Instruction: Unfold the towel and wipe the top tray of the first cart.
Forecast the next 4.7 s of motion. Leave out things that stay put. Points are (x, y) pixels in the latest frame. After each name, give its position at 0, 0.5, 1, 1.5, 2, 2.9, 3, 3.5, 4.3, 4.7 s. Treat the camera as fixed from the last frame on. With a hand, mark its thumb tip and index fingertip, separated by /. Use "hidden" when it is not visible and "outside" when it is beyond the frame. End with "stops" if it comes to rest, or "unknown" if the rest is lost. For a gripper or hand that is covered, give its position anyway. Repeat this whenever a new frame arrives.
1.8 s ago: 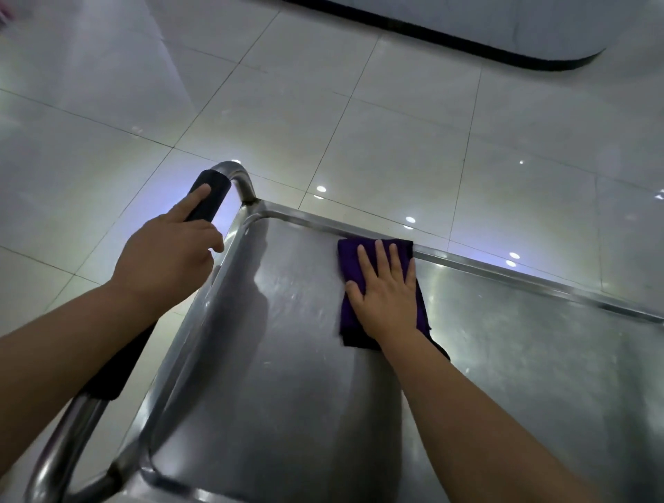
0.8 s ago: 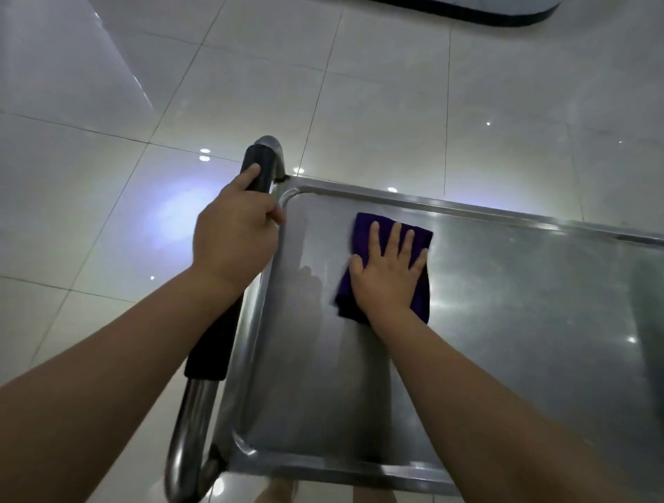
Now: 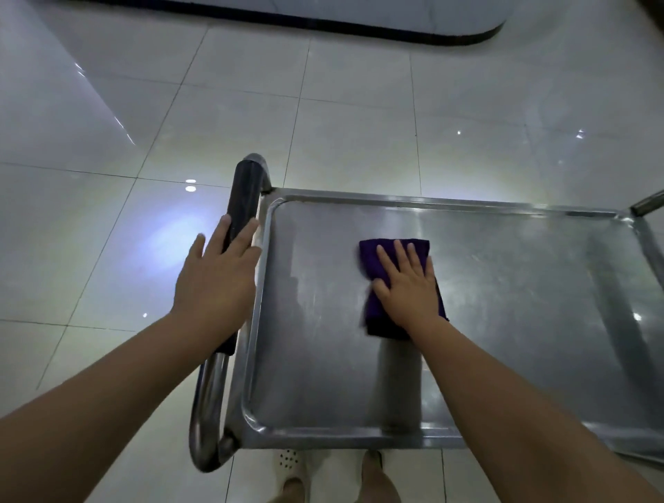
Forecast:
purple towel: (400, 287) (460, 307) (330, 315) (337, 357) (468, 337) (324, 367) (306, 376) (403, 386) (360, 427) (278, 430)
left hand: (244, 272)/(258, 238) (253, 303)/(261, 277) (246, 317)/(249, 284) (250, 322)/(246, 291) (247, 363)/(251, 320) (221, 371)/(241, 343) (220, 371)/(241, 344) (230, 367)/(244, 342) (221, 370)/(240, 345) (222, 360)/(239, 336)
right hand: (376, 277)/(381, 245) (439, 291)/(466, 271) (300, 302)/(320, 269) (310, 353)/(309, 312) (445, 325)/(451, 289) (293, 353)/(315, 314) (270, 364)/(287, 322) (376, 380)/(375, 338) (331, 412)/(351, 369) (238, 461)/(252, 399)

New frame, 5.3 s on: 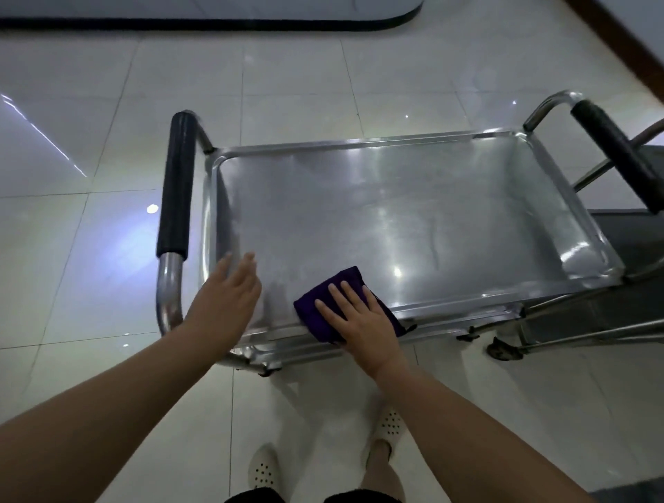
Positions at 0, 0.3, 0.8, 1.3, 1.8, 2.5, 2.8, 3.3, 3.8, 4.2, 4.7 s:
purple towel: (342, 308) (432, 297) (549, 279) (610, 270) (528, 282) (574, 271) (590, 254) (550, 190) (514, 138) (475, 142) (393, 148)
left hand: (248, 309)/(261, 268) (383, 308)/(379, 267) (457, 308)/(446, 254) (461, 309)/(451, 253) (465, 303)/(443, 269) (442, 251)/(442, 207) (439, 249)/(440, 205) (430, 202)/(425, 164) (425, 201)/(417, 158) (422, 198)/(413, 154) (308, 194)/(299, 160)
right hand: (344, 352)/(324, 302) (428, 338)/(413, 290) (544, 319)/(533, 272) (605, 303)/(599, 251) (525, 305)/(509, 257) (582, 282)/(564, 246) (581, 251)/(588, 220) (540, 188)/(540, 158) (503, 134)/(494, 115) (461, 135)/(453, 128) (377, 141)/(370, 134)

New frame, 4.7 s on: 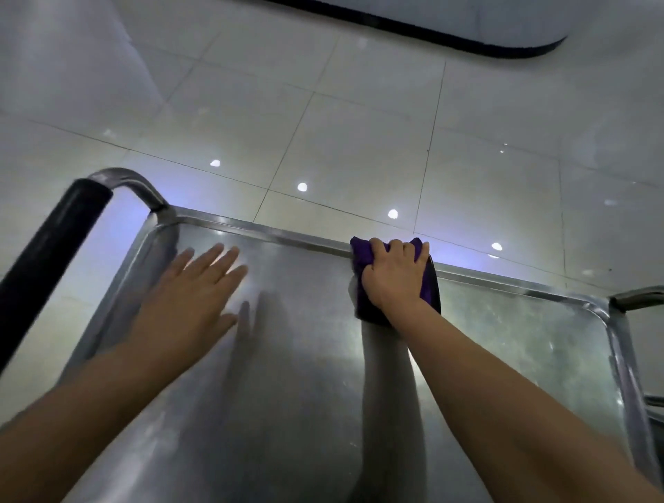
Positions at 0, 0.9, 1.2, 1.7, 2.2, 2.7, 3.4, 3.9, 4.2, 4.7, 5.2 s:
purple towel: (395, 280) (173, 242) (153, 251) (94, 397) (169, 396) (371, 302) (287, 434) (333, 447) (412, 407) (545, 370) (425, 482)
left hand: (219, 334)/(231, 278) outside outside outside outside (199, 502)/(157, 412) outside/(165, 422) outside/(193, 432) outside/(298, 437) outside/(301, 439) outside/(298, 439)
right hand: (375, 264)/(375, 245) (144, 234)/(149, 204) (123, 256)/(118, 213) (33, 433)/(32, 374) (123, 424)/(110, 375) (338, 300)/(344, 260) (238, 442)/(246, 384) (298, 459)/(288, 407) (386, 413)/(373, 367) (520, 362)/(526, 325) (381, 499)/(382, 429)

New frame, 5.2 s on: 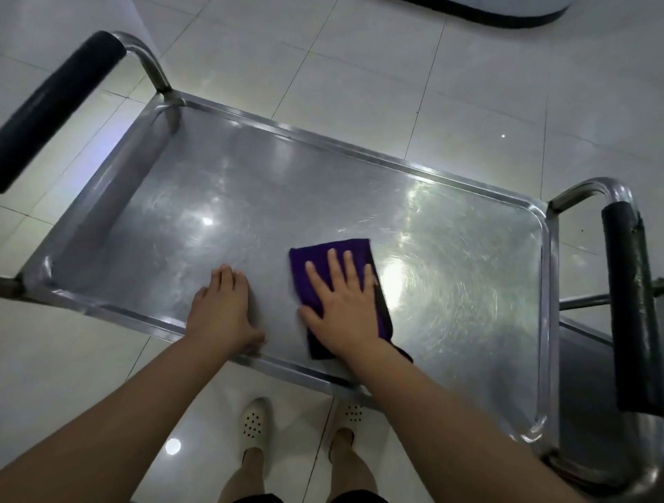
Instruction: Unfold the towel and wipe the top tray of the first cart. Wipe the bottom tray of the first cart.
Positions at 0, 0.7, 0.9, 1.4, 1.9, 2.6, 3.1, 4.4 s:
purple towel: (340, 298) (415, 282) (470, 255) (454, 324) (473, 388) (441, 462) (409, 405) (360, 378)
left hand: (268, 334)/(240, 265) (330, 345)/(319, 274) (333, 344)/(319, 274) (330, 351)/(314, 284) (327, 356)/(316, 288) (322, 382)/(326, 362) (273, 371)/(275, 352) (271, 339)/(268, 314)
right hand: (301, 304)/(309, 260) (400, 296)/(386, 259) (458, 259)/(451, 224) (423, 315)/(441, 279) (447, 384)/(471, 344) (428, 463)/(439, 448) (402, 408)/(410, 397) (354, 367)/(362, 353)

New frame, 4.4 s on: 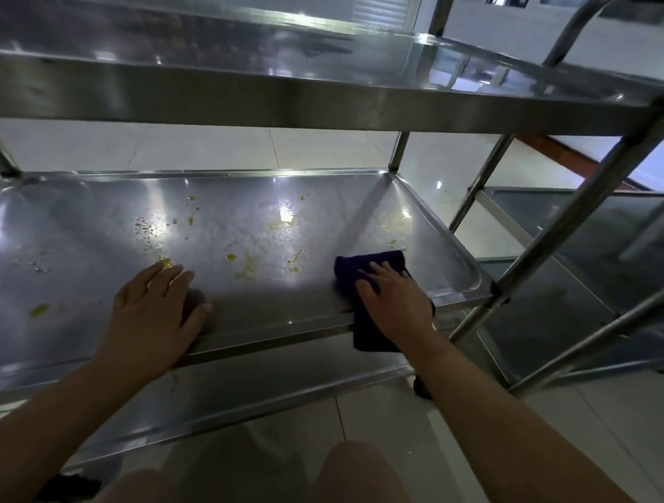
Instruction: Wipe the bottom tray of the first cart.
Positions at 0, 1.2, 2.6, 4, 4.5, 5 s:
purple towel: (378, 297) (313, 278) (289, 250) (450, 289) (406, 232) (301, 279)
left hand: (206, 306)/(186, 287) (211, 306)/(193, 284) (211, 310)/(200, 276) (250, 305)/(238, 287) (239, 302)/(228, 290) (230, 302)/(223, 289)
right hand: (361, 278)/(358, 265) (284, 266)/(281, 243) (263, 237)/(261, 217) (433, 291)/(425, 278) (382, 223)/(386, 207) (271, 281)/(263, 250)

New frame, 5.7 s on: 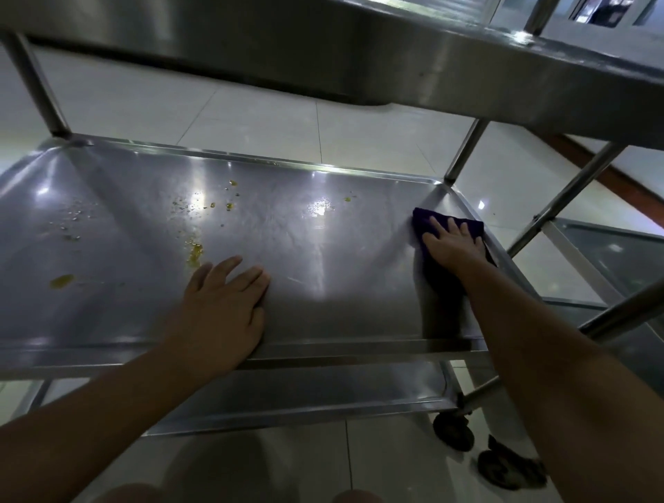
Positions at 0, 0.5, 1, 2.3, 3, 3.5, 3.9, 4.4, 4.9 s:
purple towel: (451, 249) (297, 294) (378, 267) (285, 261) (245, 284) (166, 285) (121, 299) (90, 261) (233, 237)
left hand: (259, 304)/(256, 284) (224, 306)/(219, 248) (82, 298)/(73, 256) (100, 366)/(89, 246) (95, 359)/(71, 233) outside outside outside outside
right hand: (426, 236)/(432, 218) (260, 288)/(262, 251) (367, 275)/(360, 256) (257, 253)/(250, 229) (200, 283)/(200, 246) (138, 282)/(143, 249) (75, 300)/(86, 261) (52, 258)/(51, 233) (202, 223)/(215, 200)

